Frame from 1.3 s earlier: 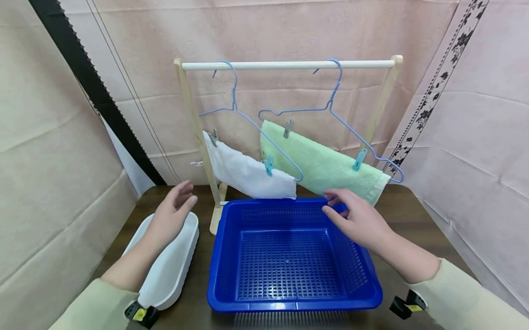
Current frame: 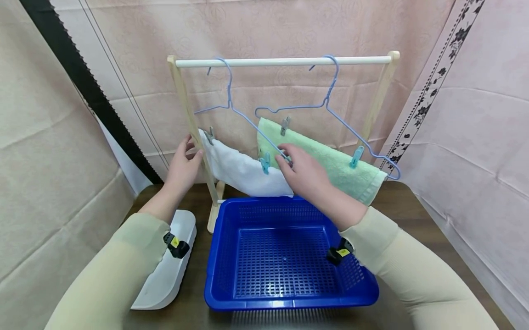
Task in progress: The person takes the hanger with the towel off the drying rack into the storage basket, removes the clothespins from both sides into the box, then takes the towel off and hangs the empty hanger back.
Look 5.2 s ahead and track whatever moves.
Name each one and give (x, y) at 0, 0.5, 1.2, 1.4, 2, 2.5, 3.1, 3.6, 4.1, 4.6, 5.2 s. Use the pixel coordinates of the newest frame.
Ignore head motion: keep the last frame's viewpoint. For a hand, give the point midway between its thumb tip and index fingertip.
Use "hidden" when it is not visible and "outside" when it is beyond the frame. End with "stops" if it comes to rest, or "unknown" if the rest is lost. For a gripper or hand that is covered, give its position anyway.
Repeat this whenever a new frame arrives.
blue wire hanger: (231, 108) (231, 108) (231, 106) (231, 105) (244, 91) (251, 87) (276, 101) (288, 117) (294, 130) (294, 149) (288, 159)
white towel: (243, 171) (243, 170) (246, 172) (247, 171) (251, 164) (255, 166) (277, 184) (287, 199) (293, 209) (295, 224) (295, 232)
gray clothespin: (210, 136) (209, 136) (210, 137) (210, 137) (216, 126) (218, 126) (234, 139) (239, 154) (244, 169) (246, 186) (242, 199)
teal clothespin: (265, 164) (266, 163) (268, 161) (270, 158) (280, 152) (289, 154) (315, 170) (330, 187) (340, 195) (344, 208) (341, 213)
left hand: (194, 140) (195, 140) (196, 139) (196, 139) (196, 139) (194, 140) (195, 144) (194, 149) (198, 165) (224, 186) (237, 193)
right hand: (274, 151) (273, 152) (276, 142) (279, 140) (291, 132) (303, 132) (332, 149) (351, 167) (360, 178) (364, 191) (359, 198)

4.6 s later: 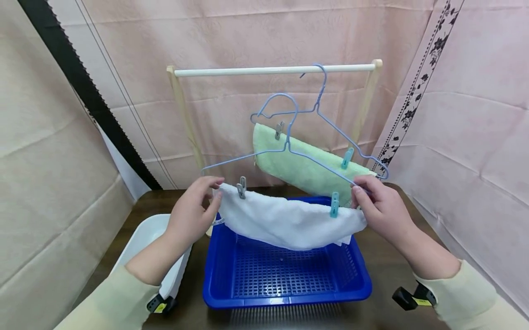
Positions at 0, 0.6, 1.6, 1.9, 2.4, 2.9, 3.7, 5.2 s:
blue wire hanger: (287, 150) (281, 160) (278, 164) stops
white towel: (289, 221) (289, 228) (287, 230) (287, 230) (287, 231) (288, 231) (284, 231) (283, 231)
gray clothespin: (242, 187) (238, 199) (236, 201) (236, 202) (235, 205) (236, 205) (231, 204) (193, 206)
left hand: (221, 187) (234, 193) (235, 196) (235, 199) (233, 205) (230, 204) (223, 202) (191, 203)
right hand: (353, 189) (349, 195) (346, 196) (346, 197) (347, 198) (347, 197) (344, 197) (343, 198)

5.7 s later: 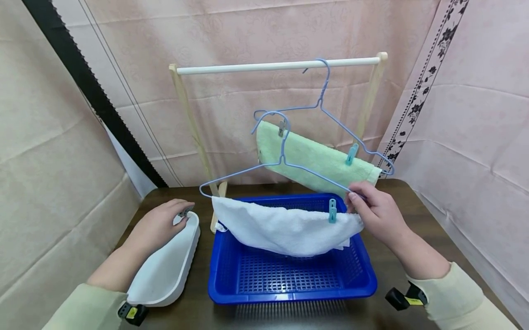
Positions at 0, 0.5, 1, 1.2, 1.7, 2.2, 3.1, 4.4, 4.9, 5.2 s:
gray clothespin: (183, 214) hidden hidden hidden (176, 227) (180, 229) (181, 230) hidden hidden hidden
left hand: (189, 212) (176, 219) (173, 225) (175, 227) (176, 230) (178, 231) (180, 232) (183, 226) (200, 231) (216, 234)

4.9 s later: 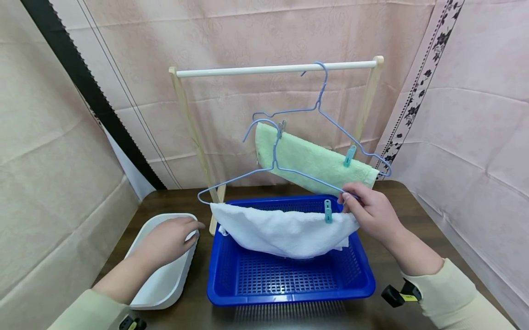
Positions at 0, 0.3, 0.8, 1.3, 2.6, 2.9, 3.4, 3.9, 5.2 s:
white towel: (283, 232) (284, 233) (284, 233) (284, 233) (294, 242) (295, 246) (301, 246) (299, 247) (297, 248)
left hand: (199, 233) (215, 236) (231, 232) (249, 226) (308, 212) (315, 210) (324, 210) (326, 209) (321, 213)

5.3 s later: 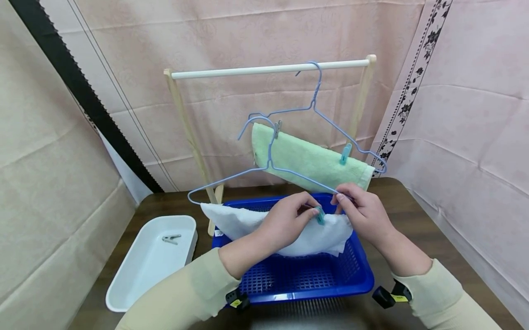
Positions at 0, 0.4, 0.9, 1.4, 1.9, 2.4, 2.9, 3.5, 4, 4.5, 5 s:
white towel: (296, 247) (295, 242) (293, 239) (292, 239) (290, 239) (283, 235) (282, 234) (281, 232) stops
teal clothespin: (320, 215) (319, 213) (315, 210) (314, 207) (312, 210) (302, 210) (276, 210) (244, 212) (219, 217) (194, 220) (172, 226)
left hand: (318, 210) (314, 207) (310, 204) (309, 202) (307, 204) (296, 204) (270, 204) (238, 209) (214, 216) (191, 220) (174, 226)

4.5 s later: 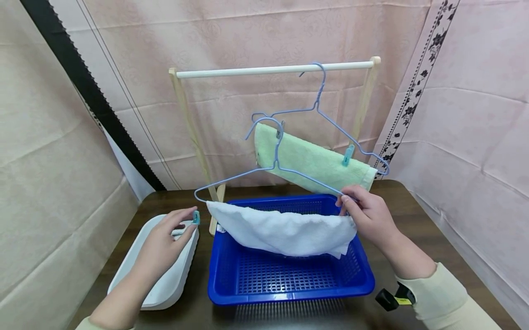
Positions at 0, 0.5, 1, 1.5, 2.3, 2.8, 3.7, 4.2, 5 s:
teal clothespin: (196, 218) (175, 224) (166, 238) (167, 243) (170, 251) (169, 252) (169, 249) hidden hidden
left hand: (194, 218) (176, 224) (169, 238) (166, 245) (169, 252) (169, 251) (168, 251) (168, 242) (189, 217)

